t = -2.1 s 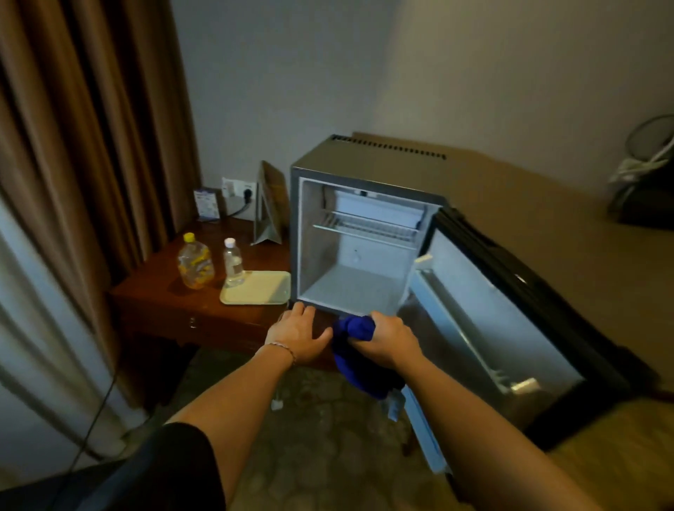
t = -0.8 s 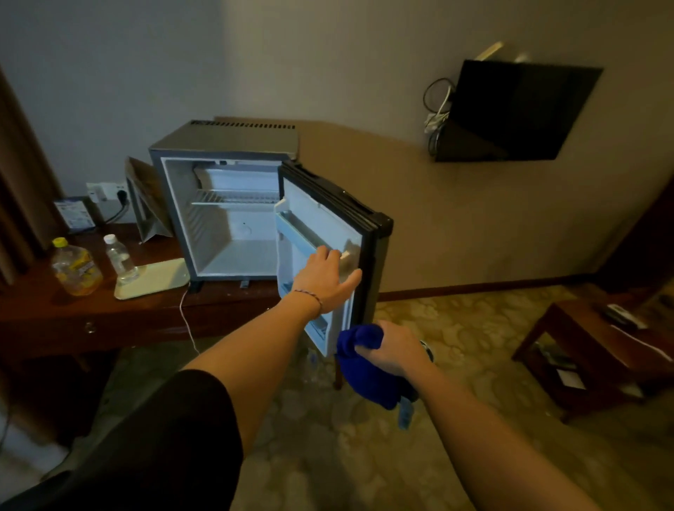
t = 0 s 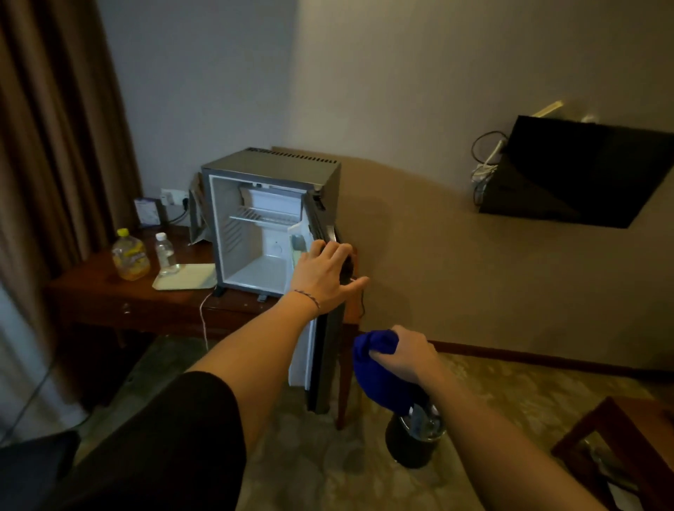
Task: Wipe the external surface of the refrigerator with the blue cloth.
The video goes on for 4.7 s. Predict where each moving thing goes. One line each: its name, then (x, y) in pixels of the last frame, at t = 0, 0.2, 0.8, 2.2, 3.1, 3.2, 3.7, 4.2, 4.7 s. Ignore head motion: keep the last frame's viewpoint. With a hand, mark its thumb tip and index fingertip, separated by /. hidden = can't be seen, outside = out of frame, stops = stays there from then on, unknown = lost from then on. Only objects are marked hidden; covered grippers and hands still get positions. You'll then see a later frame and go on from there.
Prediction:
blue cloth: (384, 372) (360, 354) (271, 258) (257, 154) (249, 154) (252, 152) (253, 152) (237, 160) (247, 157)
mini fridge door: (318, 306) (283, 300) (249, 265) (258, 220) stops
left hand: (365, 278)/(349, 253) (305, 261)/(292, 244) (212, 208)/(205, 211) (227, 155)/(221, 163) (224, 155)/(227, 162) (224, 155)/(227, 162) (219, 147)/(227, 163) (209, 136)/(219, 150) (224, 128)/(238, 152)
right hand: (368, 352)/(383, 343) (345, 336)/(358, 326) (260, 243)/(273, 235) (235, 153)/(251, 149) (231, 149)/(238, 148) (233, 146)/(241, 146) (234, 147)/(244, 149) (215, 162)/(222, 160) (224, 153)/(230, 152)

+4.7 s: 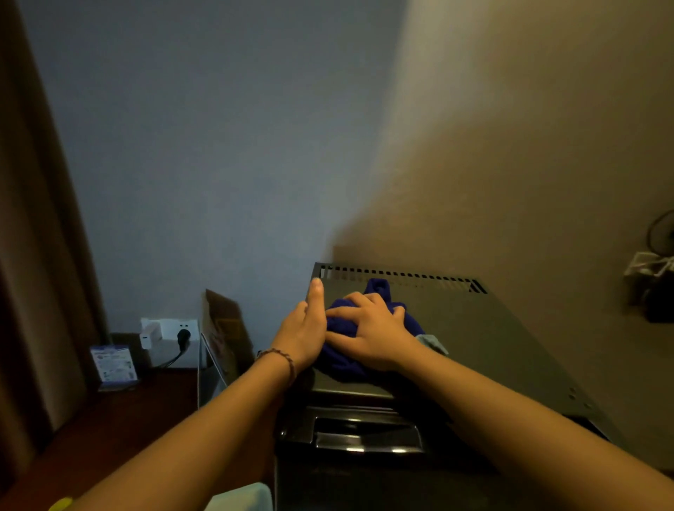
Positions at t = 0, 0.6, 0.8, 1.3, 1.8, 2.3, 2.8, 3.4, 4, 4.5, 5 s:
blue cloth: (369, 332) (355, 272) (367, 270) (414, 312) (450, 380) (439, 306) (443, 280) (508, 368) (499, 342) (471, 286) (492, 299)
left hand: (320, 276)/(336, 312) (349, 319)/(324, 295) (349, 320)/(324, 296) (348, 319)/(321, 297) (359, 326)/(349, 296) (385, 311)/(361, 289) (388, 311)/(376, 290) (390, 313)/(376, 293) (411, 315)/(390, 291) (433, 297)/(410, 280) (439, 308)/(416, 290)
right hand: (319, 330)/(320, 313) (332, 267)/(337, 262) (346, 265)/(351, 262) (389, 311)/(388, 302) (429, 381)/(420, 355) (413, 301)/(417, 290) (420, 274)/(425, 269) (488, 367)/(475, 349) (472, 330)/(473, 322) (452, 278)/(454, 274) (462, 301)/(467, 292)

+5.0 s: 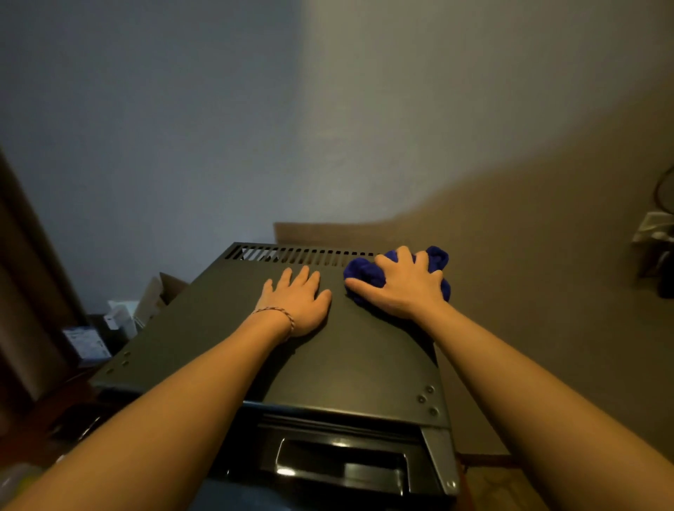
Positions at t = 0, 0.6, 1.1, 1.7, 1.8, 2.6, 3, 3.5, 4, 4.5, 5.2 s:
blue cloth: (394, 276) (395, 379) (398, 304) (405, 255) (409, 262) (425, 287) (418, 281) (436, 378) (445, 352) (423, 339) (459, 365)
left hand: (328, 288)/(317, 268) (323, 330)/(314, 301) (361, 315)/(343, 289) (396, 290)/(371, 269) (397, 290)/(372, 269) (397, 290)/(377, 269) (409, 293)/(381, 268) stops
right hand: (348, 279)/(375, 268) (348, 381)/(378, 359) (375, 298)/(389, 290) (398, 248)/(403, 247) (405, 256)/(410, 256) (432, 275)/(422, 281) (426, 272)/(422, 278) (440, 371)/(430, 374) (442, 344)/(463, 326) (419, 334)/(424, 323) (456, 364)/(447, 348)

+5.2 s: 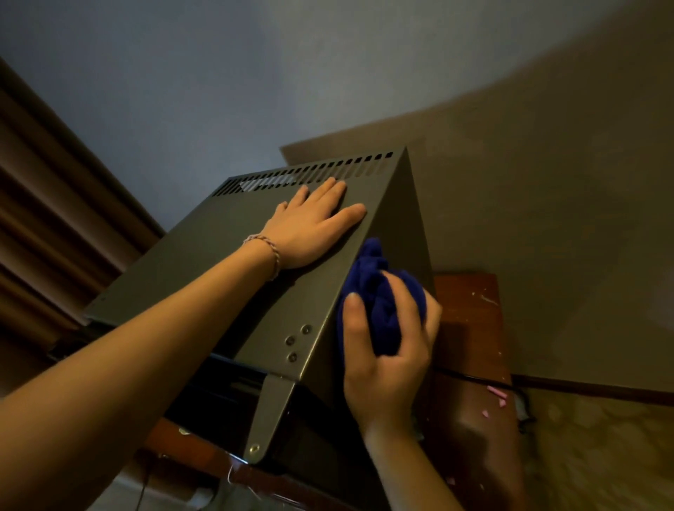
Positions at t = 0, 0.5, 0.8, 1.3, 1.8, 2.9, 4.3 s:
blue cloth: (377, 300) (419, 213) (437, 276) (422, 362) (376, 322) (433, 341) (437, 255)
right hand: (356, 301)/(375, 277) (410, 202)/(422, 198) (432, 267)/(436, 265) (411, 357)/(425, 346) (350, 327)/(379, 300) (429, 336)/(435, 329) (428, 248)/(434, 247)

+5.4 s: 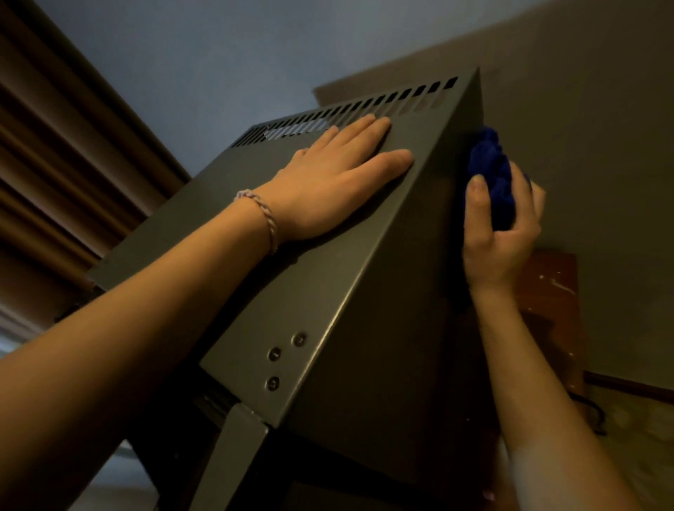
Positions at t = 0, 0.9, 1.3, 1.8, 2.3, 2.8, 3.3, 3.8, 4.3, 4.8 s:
blue cloth: (489, 181) (477, 391) (431, 491) (425, 495) outside outside (29, 342) (45, 297) (36, 320) (29, 321)
left hand: (405, 156)/(387, 117) (406, 155)/(387, 117) (402, 158)/(384, 121) (408, 157)/(386, 121) (404, 153)/(383, 120) (210, 250)/(241, 199) (87, 260)/(119, 243) (75, 257)/(120, 246) (57, 261)/(108, 248) (91, 280)/(109, 245)
right hand: (479, 184)/(492, 171) (467, 388)/(473, 375) (410, 468)/(438, 436) (407, 482)/(429, 438) outside/(411, 449) (15, 503)/(82, 408) outside/(55, 319) (30, 339)/(53, 312) (32, 362)/(62, 335) (27, 358)/(53, 333)

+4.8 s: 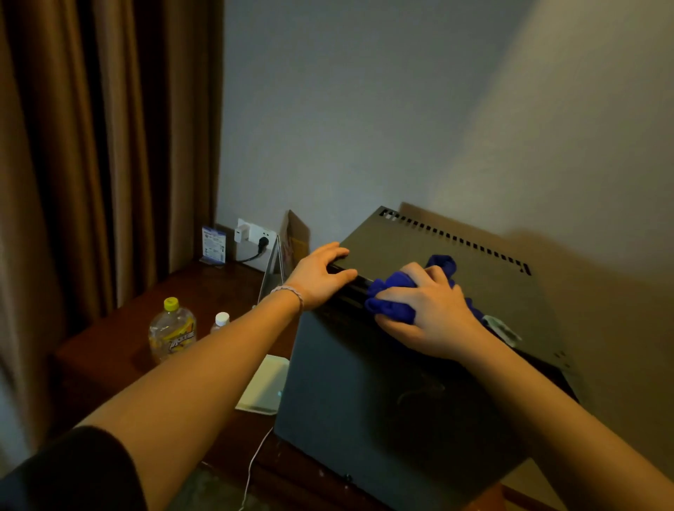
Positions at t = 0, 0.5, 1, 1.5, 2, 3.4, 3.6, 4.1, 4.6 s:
blue cloth: (416, 296) (430, 302) (511, 344) (442, 313) (553, 372) (487, 341) (478, 336) (526, 366) (519, 378)
left hand: (354, 271)/(347, 249) (354, 273)/(349, 249) (354, 272)/(347, 248) (354, 274)/(349, 250) (354, 274)/(350, 250) (331, 260)/(342, 252) (331, 259)/(344, 252) (323, 266)/(336, 253) (319, 267)/(337, 260)
right hand: (375, 315)/(371, 303) (396, 326)/(392, 309) (471, 356)/(462, 339) (406, 339)/(405, 313) (509, 392)/(499, 358) (434, 352)/(441, 326) (428, 352)/(432, 328) (466, 374)/(478, 350) (469, 363)/(484, 347)

